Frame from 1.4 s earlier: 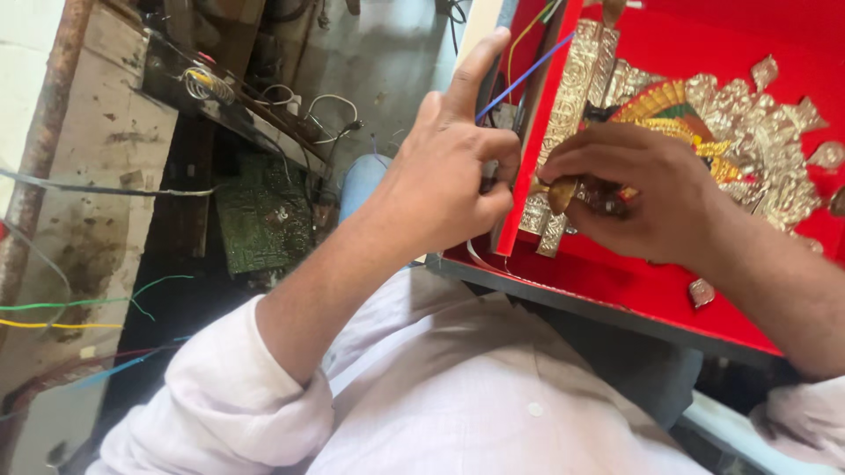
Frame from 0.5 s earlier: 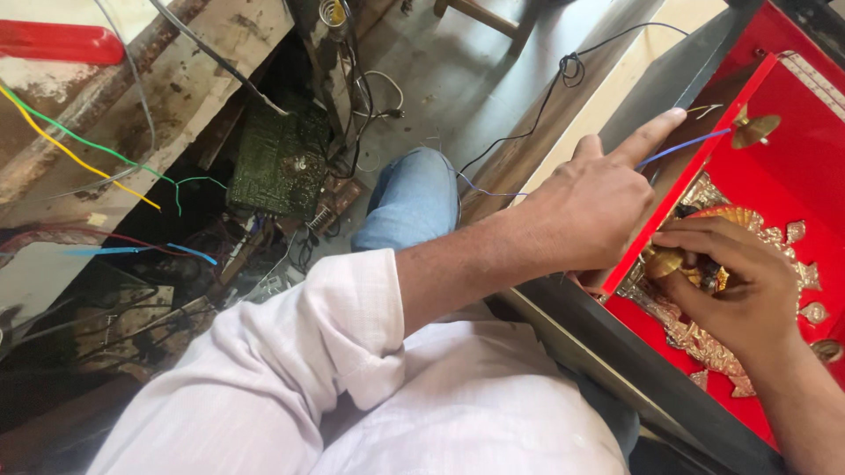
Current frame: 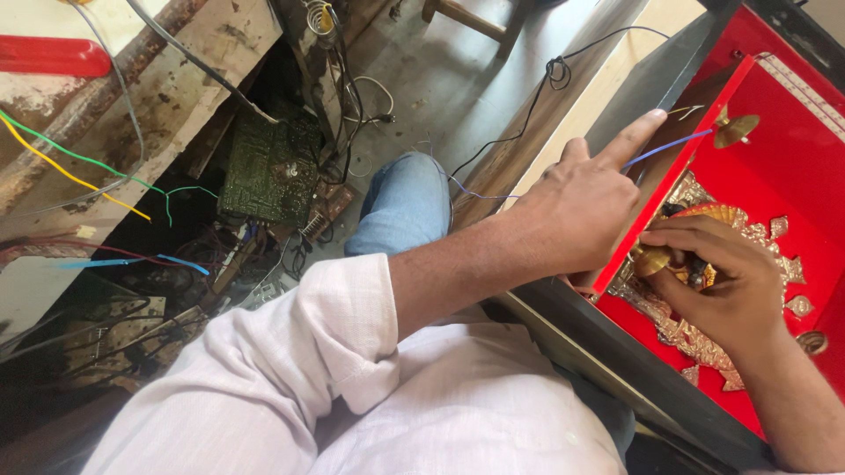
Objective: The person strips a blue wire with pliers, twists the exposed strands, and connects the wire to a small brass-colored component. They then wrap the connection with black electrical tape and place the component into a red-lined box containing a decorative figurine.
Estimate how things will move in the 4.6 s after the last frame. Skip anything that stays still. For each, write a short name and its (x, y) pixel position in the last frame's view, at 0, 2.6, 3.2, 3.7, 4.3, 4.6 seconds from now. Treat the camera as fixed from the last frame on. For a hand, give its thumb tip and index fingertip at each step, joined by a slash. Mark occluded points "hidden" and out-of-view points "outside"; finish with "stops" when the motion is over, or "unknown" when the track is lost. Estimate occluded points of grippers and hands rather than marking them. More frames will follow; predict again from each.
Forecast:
small brass lamp ornament: (650, 261) (662, 265) (657, 268) (654, 271) (758, 348) (788, 414)
short blue wire: (668, 146) hidden hidden outside (767, 227) (838, 284)
blue-handled pliers: (695, 273) (710, 279) (700, 280) (698, 278) (805, 403) (797, 445)
right hand: (655, 275)/(648, 236) (666, 281)/(662, 243) (662, 284)/(656, 246) (658, 284)/(654, 253) (774, 361)/(771, 325) (774, 408)/(805, 353)

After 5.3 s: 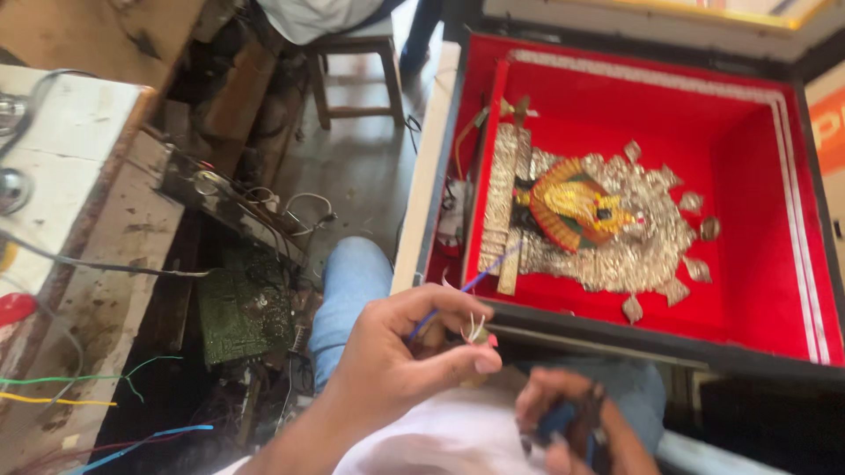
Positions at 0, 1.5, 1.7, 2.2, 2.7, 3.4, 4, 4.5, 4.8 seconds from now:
small brass lamp ornament: (475, 359) (478, 384) (479, 382) (475, 389) (470, 391) (464, 383) stops
short blue wire: (469, 285) (524, 328) (524, 327) (522, 333) (517, 336) (503, 307) stops
blue-handled pliers: (565, 425) (540, 418) (543, 411) (539, 414) (532, 424) (527, 424) stops
left hand: (487, 360)/(482, 323) (503, 401)/(504, 377) (511, 400)/(504, 373) (498, 403)/(495, 384) (492, 402)/(486, 392) (480, 396)/(478, 386) (479, 400)/(473, 389) (482, 400)/(479, 393) (482, 394)/(481, 390)
right hand: (560, 440)/(548, 381) (511, 419)/(514, 381) (516, 413)/(519, 373) (511, 418)/(511, 381) (507, 423)/(507, 376) (503, 434)/(501, 375) (505, 431)/(499, 368) (501, 452)/(494, 381) (500, 451)/(490, 385)

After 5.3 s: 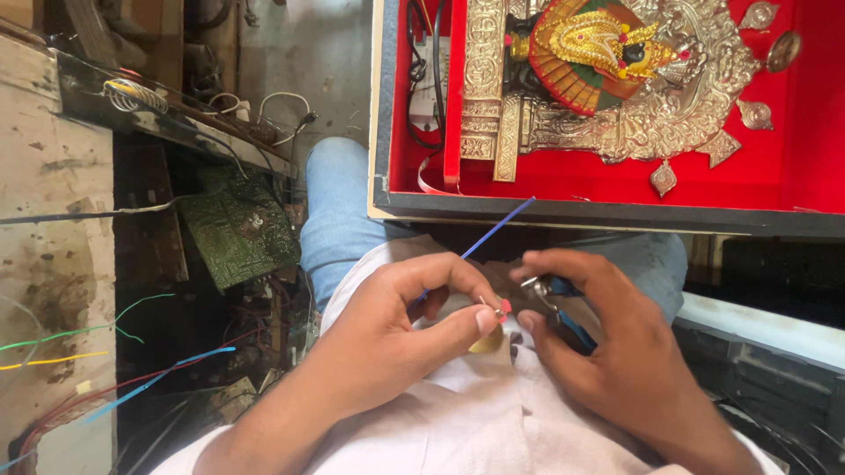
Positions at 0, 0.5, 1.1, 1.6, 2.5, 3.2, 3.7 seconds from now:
small brass lamp ornament: (486, 338) (501, 366) (506, 369) (484, 329) (478, 307) (481, 309) (474, 312)
short blue wire: (491, 232) (511, 247) (518, 249) (520, 239) (498, 214) (506, 219) (493, 223)
blue-handled pliers: (554, 306) (589, 348) (590, 346) (574, 345) (563, 331) (558, 332) (655, 276)
left hand: (486, 321)/(487, 318) (521, 348)/(514, 335) (531, 350)/(520, 336) (520, 340)/(514, 330) (510, 321)/(507, 313) (517, 325)/(512, 324) (510, 326)/(506, 326)
right hand: (527, 325)/(535, 262) (561, 363)/(574, 316) (567, 369)/(567, 313) (549, 369)/(557, 314) (540, 362)/(544, 302) (549, 365)/(541, 311) (612, 297)/(633, 255)

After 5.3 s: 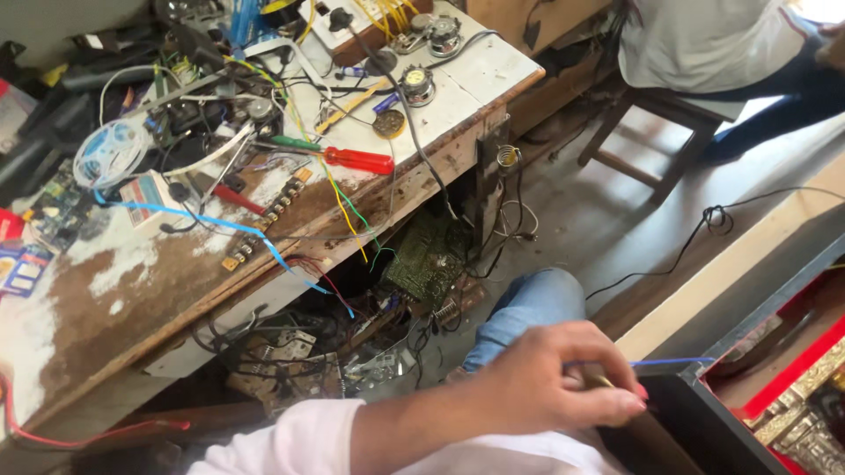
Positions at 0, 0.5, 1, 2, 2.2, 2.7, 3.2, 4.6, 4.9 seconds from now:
small brass lamp ornament: (597, 383) hidden hidden hidden (842, 447) outside stops
short blue wire: (664, 362) (691, 425) outside (697, 413) (715, 420) outside hidden outside outside
left hand: (634, 413)/(628, 403) (646, 439)/(656, 429) outside (657, 422)/(676, 429) (667, 430)/(683, 440) outside outside outside outside

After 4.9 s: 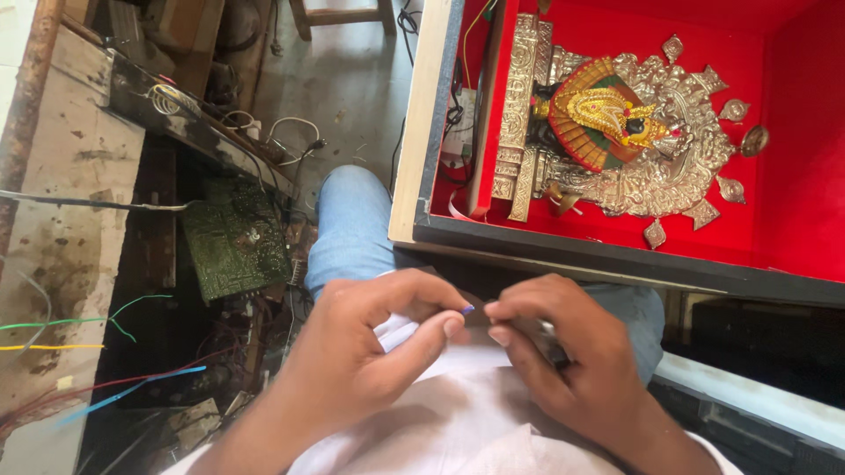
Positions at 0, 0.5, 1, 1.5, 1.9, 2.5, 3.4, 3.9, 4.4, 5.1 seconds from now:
short blue wire: (467, 310) (490, 327) (449, 295) (504, 267) (519, 301) (544, 277) (554, 318) (539, 330) (547, 301) (542, 300)
blue-handled pliers: (548, 343) (560, 357) (503, 325) hidden hidden hidden (583, 336) (575, 342) (594, 318) (571, 322)
left hand: (452, 326)/(459, 315) (477, 341)/(478, 328) (439, 312)/(453, 305) (478, 317)/(478, 320) (500, 286)/(494, 294) (538, 281)/(535, 271) (567, 337)/(558, 318) (569, 349)/(545, 337) (558, 323)/(547, 279) (533, 311)/(549, 291)
right hand: (495, 332)/(499, 311) (495, 330)/(510, 310) (450, 296)/(462, 269) (512, 301)/(521, 272) (557, 319)/(549, 301) (577, 307)/(585, 275) (549, 333)/(564, 296) (541, 343)/(550, 299) (558, 314)/(567, 264) (546, 320)/(548, 271)

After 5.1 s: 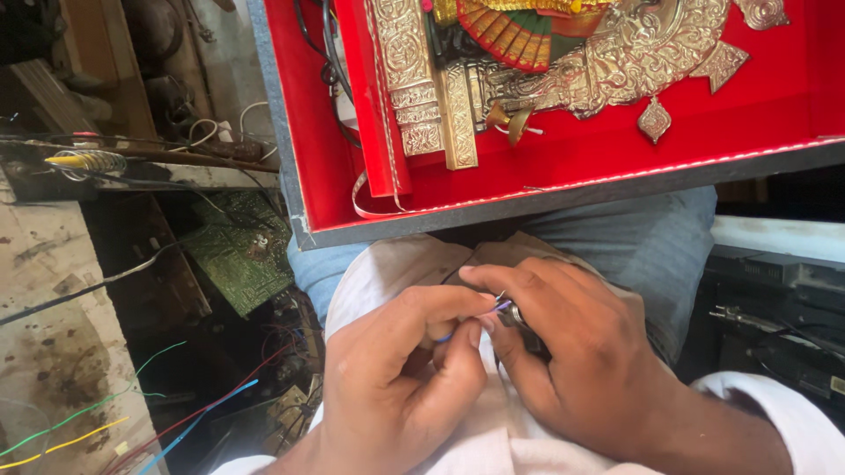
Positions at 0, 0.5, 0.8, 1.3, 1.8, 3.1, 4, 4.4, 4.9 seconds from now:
short blue wire: (473, 317) (449, 342) (442, 347) (428, 353) (435, 350) (446, 366) (452, 318) (445, 297) (377, 346)
blue-handled pliers: (523, 327) (523, 336) (518, 331) (515, 341) (509, 323) (513, 360) (531, 315) (505, 298) (516, 345)
left hand: (466, 332)/(475, 305) (486, 339)/(469, 328) (479, 334)/(467, 330) (495, 345)/(469, 335) (496, 329)/(461, 343) (475, 379)/(473, 360) (431, 332)/(436, 312) (420, 316)/(428, 295) (410, 352)/(409, 274)
right hand: (495, 327)/(476, 270) (490, 337)/(469, 281) (489, 332)/(470, 273) (481, 344)/(460, 286) (483, 330)/(461, 272) (483, 353)/(466, 311) (487, 316)/(486, 257) (485, 316)/(500, 275) (496, 351)/(459, 310)

